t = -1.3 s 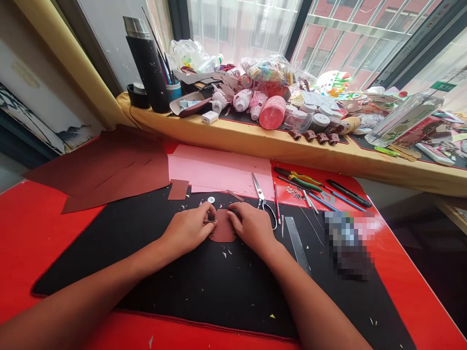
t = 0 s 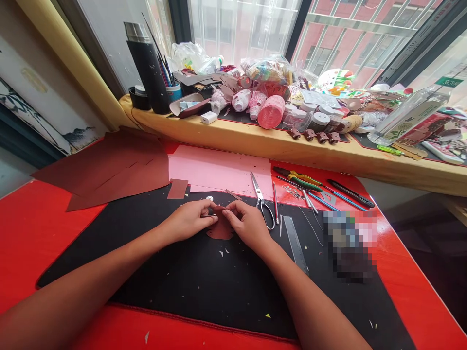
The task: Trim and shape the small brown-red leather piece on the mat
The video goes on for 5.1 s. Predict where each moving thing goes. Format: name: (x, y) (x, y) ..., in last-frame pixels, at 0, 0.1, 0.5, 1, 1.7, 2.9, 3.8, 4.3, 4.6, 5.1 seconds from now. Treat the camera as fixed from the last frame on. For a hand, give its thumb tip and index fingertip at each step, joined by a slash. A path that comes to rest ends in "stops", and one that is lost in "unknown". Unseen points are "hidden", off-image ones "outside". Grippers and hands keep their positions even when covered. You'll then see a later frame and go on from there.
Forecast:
small brown-red leather piece: (220, 225) (219, 224) (209, 227) (205, 229) (208, 230) (202, 222) (204, 225) stops
small white round button: (209, 198) (209, 198) (209, 198) (209, 199) (215, 211) hidden hidden hidden hidden hidden
thin metal awl: (212, 215) (210, 213) (202, 212) hidden hidden (204, 204) (206, 219) (205, 223) stops
left hand: (216, 217)/(216, 215) (217, 217)/(210, 223) (208, 217)/(200, 225) (207, 204)/(213, 196) (209, 217)/(211, 214) (206, 210)/(200, 213) (204, 214)/(208, 218) (204, 218)/(211, 215) (206, 217)/(210, 217) (206, 217)/(212, 212)
right hand: (226, 212)/(225, 214) (225, 211)/(225, 214) (219, 215)/(219, 219) (221, 218)/(221, 225) (221, 217)/(222, 225) (217, 209)/(219, 213) stops

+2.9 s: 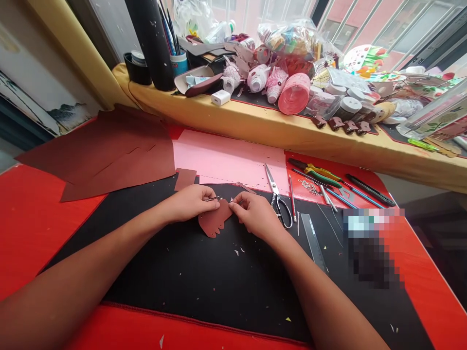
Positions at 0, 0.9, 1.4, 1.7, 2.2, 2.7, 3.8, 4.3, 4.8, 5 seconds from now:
thin metal awl: (217, 198) (218, 216) (218, 219) (219, 220) (220, 221) (220, 222) (219, 224) (219, 227) (216, 225) (215, 224)
left hand: (220, 205)/(212, 209) (217, 210)/(220, 214) (217, 214)/(223, 210) (220, 214)/(223, 213) (221, 214)/(226, 208) (221, 216)/(227, 207) (213, 220)/(227, 214) stops

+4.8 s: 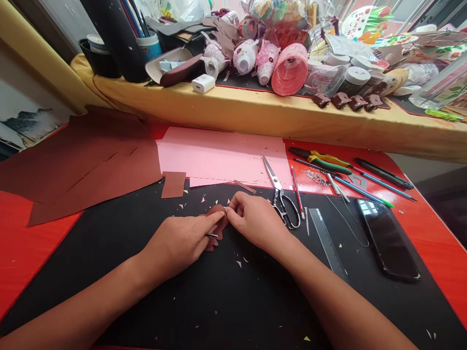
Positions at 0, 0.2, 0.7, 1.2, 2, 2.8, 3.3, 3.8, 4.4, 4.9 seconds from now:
thin metal awl: (212, 234) (212, 234) (213, 230) (215, 231) (216, 237) (213, 233) (210, 213) (211, 213) (218, 213) (217, 210)
left hand: (206, 229)/(224, 215) (207, 228)/(224, 217) (207, 227)/(226, 218) (207, 229)/(224, 218) (208, 230)/(224, 216) (207, 231)/(227, 216) (208, 216)/(215, 218) (211, 218)/(215, 218) (209, 214)/(207, 222) (208, 211)/(203, 222)

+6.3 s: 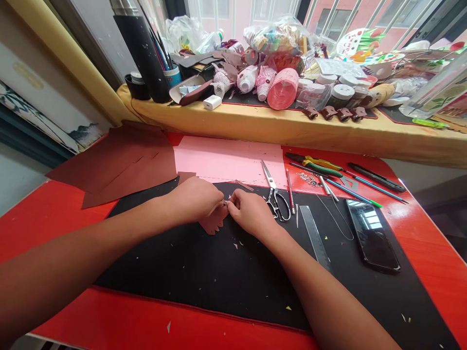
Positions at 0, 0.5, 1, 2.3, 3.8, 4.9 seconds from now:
left hand: (212, 205)/(207, 211) (220, 204)/(214, 207) (216, 201)/(213, 206) (219, 220)/(214, 219) (213, 209)/(212, 210) (221, 198)/(223, 201)

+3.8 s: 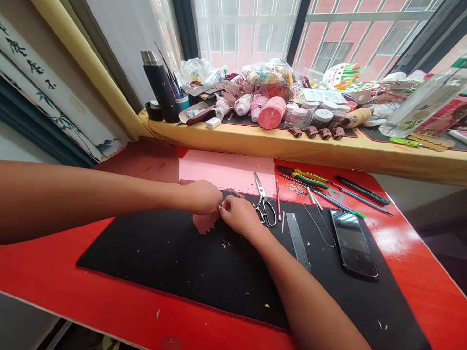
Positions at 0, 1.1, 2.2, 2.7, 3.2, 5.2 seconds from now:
left hand: (206, 212)/(205, 213) (214, 203)/(215, 205) (208, 209)/(207, 213) (206, 204)/(209, 212) (213, 203)/(212, 206) unknown

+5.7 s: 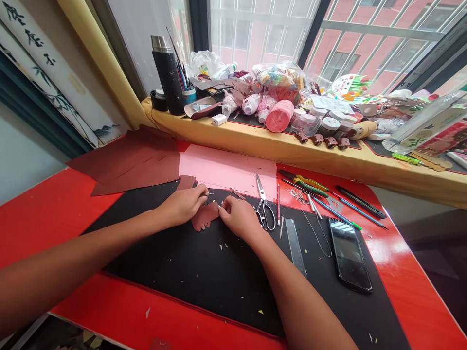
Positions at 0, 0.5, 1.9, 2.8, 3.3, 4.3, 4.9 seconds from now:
left hand: (206, 197)/(207, 198) (212, 207)/(210, 207) (215, 196)/(211, 199) (217, 201)/(214, 203) stops
right hand: (222, 208)/(224, 211) (221, 207)/(223, 210) (219, 202)/(219, 203) stops

